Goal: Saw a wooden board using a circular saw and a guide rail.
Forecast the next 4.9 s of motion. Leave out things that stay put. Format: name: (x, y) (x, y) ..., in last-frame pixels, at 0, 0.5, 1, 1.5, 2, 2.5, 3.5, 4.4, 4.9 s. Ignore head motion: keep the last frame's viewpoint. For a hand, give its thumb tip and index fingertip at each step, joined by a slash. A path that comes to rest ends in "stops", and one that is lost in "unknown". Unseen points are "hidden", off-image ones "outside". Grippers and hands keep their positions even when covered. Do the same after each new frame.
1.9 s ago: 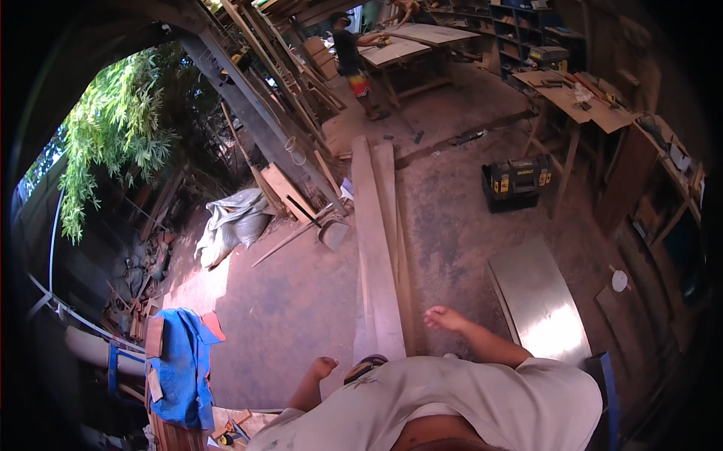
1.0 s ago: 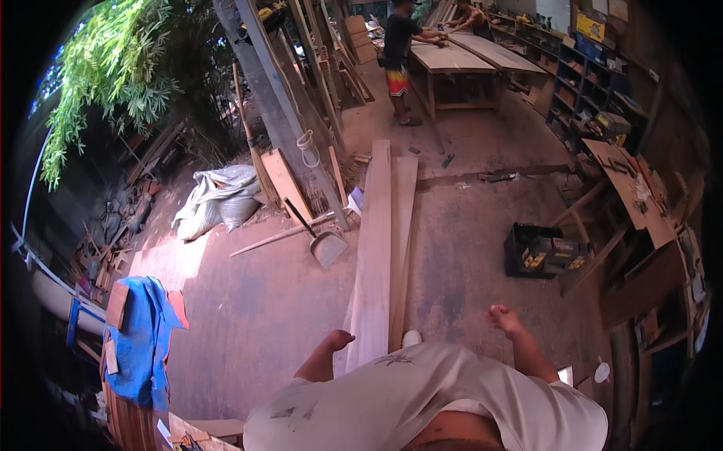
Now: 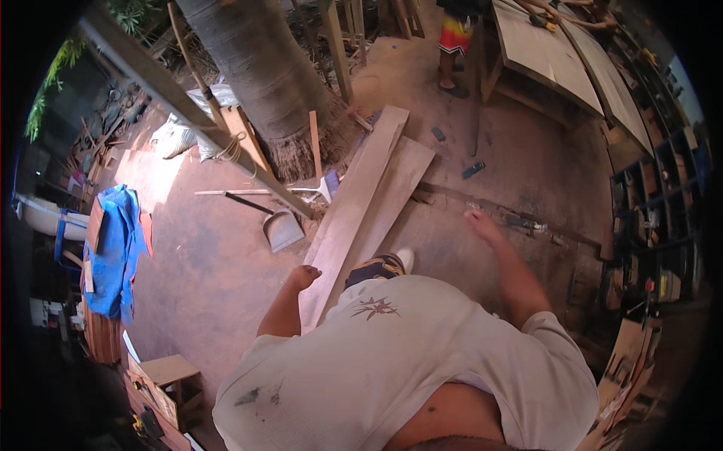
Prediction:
left hand: (319, 273)/(315, 273) (368, 136)/(366, 137) (399, 22)/(398, 20) outside outside outside outside outside outside
right hand: (466, 218)/(466, 223) (443, 61)/(439, 67) outside outside unknown

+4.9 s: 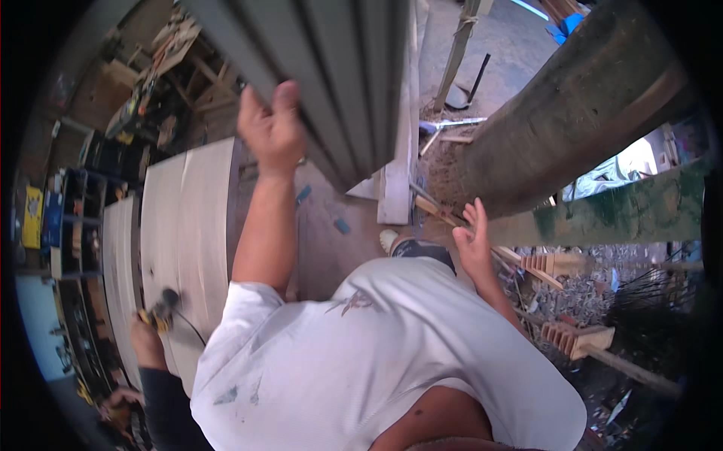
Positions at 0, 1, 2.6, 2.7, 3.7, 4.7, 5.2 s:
silver guide rail with black stripes: (333, 51) outside outside outside outside outside outside
left hand: (289, 84)/(282, 81) outside outside outside outside outside outside
right hand: (456, 231)/(479, 203) (438, 83)/(443, 86) outside outside outside outside outside

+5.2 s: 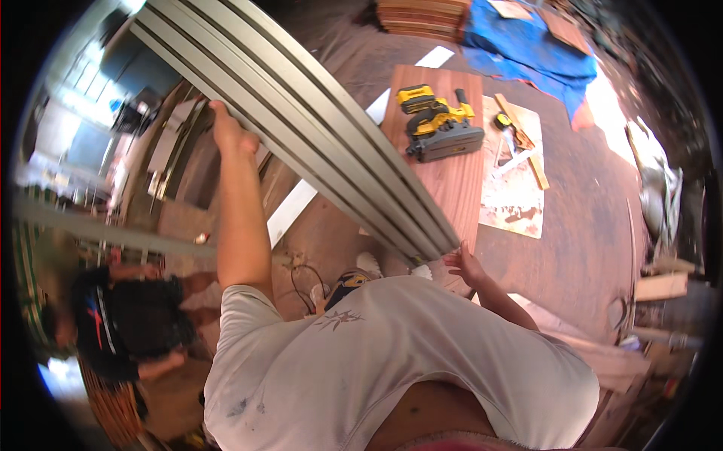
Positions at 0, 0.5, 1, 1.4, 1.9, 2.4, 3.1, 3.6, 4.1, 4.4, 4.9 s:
silver guide rail with black stripes: (282, 101) (395, 106) (412, 216) (421, 224) (400, 224) (402, 220) (398, 232) (410, 240) (523, 204) (484, 133) (410, 218)
left hand: (213, 99)/(232, 93) (374, 66)/(378, 77) (432, 191)/(425, 196) (444, 196)/(438, 192) (345, 257)/(346, 262) (318, 221)/(323, 225) (342, 208)/(338, 204) (355, 208)/(348, 200) (419, 244)/(411, 242) (450, 217)/(454, 221) (407, 230)/(415, 230)
right hand: (466, 241)/(450, 251) (525, 222)/(504, 209) (496, 249)/(490, 251) (504, 249)/(499, 252) (490, 249)/(485, 252) (491, 252)/(491, 253) (491, 277)/(484, 275) (457, 269)/(448, 266) (569, 208)/(567, 205) (514, 136)/(514, 137) (466, 215)/(475, 203)

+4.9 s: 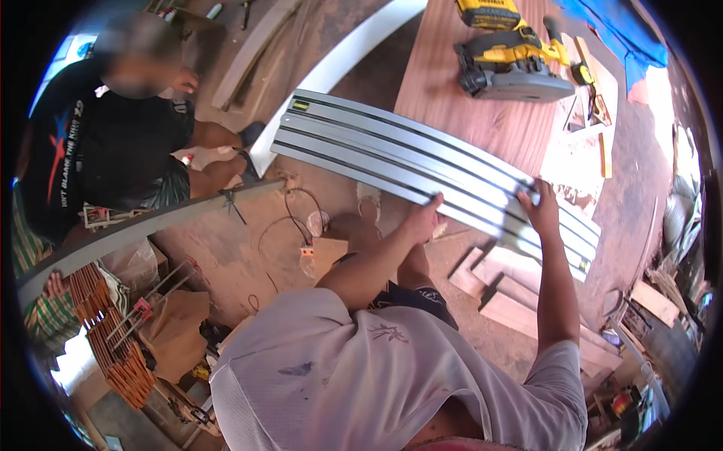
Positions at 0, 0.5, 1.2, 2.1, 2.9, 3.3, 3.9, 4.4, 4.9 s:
silver guide rail with black stripes: (446, 175) (462, 165) (459, 168) (472, 176) (473, 176) (467, 170) (458, 169) (463, 171) (454, 168)
left hand: (440, 193)/(450, 191) (454, 179)/(461, 176) (339, 165)/(346, 167) (361, 150)/(359, 150) (389, 126)/(424, 117) (393, 128)/(428, 118) (397, 125)/(432, 117) (432, 127)/(447, 124) (544, 187)/(545, 171)
right hand: (522, 193)/(536, 179) (539, 236)/(527, 232) (527, 222)/(526, 222) (486, 238)/(474, 233) (412, 181)/(410, 181) (413, 183)/(405, 181) (390, 172)/(379, 166) (392, 173)/(381, 169) (377, 170)/(367, 164)

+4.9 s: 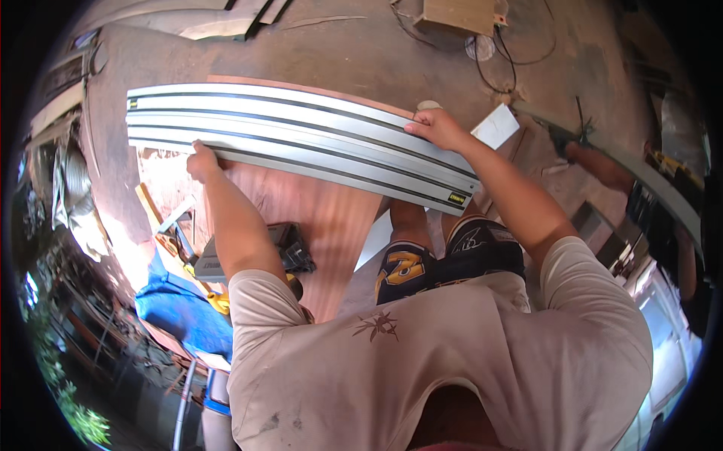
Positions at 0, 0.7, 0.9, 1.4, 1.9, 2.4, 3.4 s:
right hand: (405, 129)/(416, 134) (410, 132)/(420, 138) (412, 133)/(421, 138) (411, 132)/(424, 138) (414, 135)/(420, 138) (416, 139)/(418, 137) (410, 127)/(423, 131)

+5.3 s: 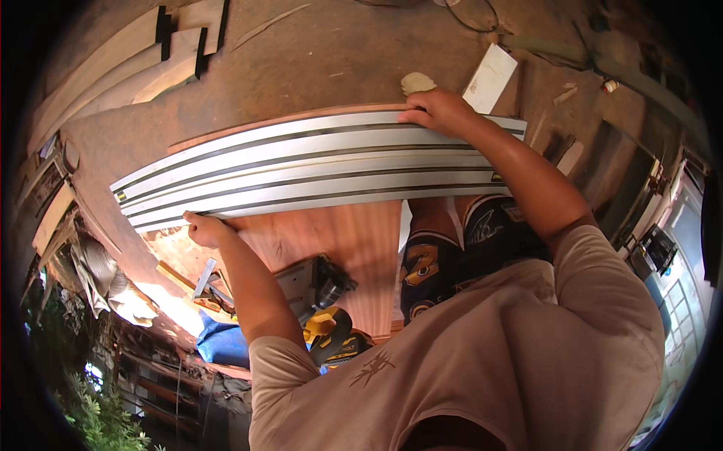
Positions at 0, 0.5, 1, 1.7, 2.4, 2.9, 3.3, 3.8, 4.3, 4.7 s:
silver guide rail with black stripes: (316, 162) (300, 164) (293, 164) (294, 163) (294, 163) (296, 163) (307, 163) (312, 161) stops
left hand: (185, 213)/(200, 218) (186, 213)/(193, 220) (190, 215)/(193, 217) (190, 216)/(192, 219) (190, 215)/(191, 219) (189, 215)/(191, 219) (188, 218)/(191, 217) (187, 217)/(190, 217) (194, 213)/(183, 227) (287, 191)/(232, 196)

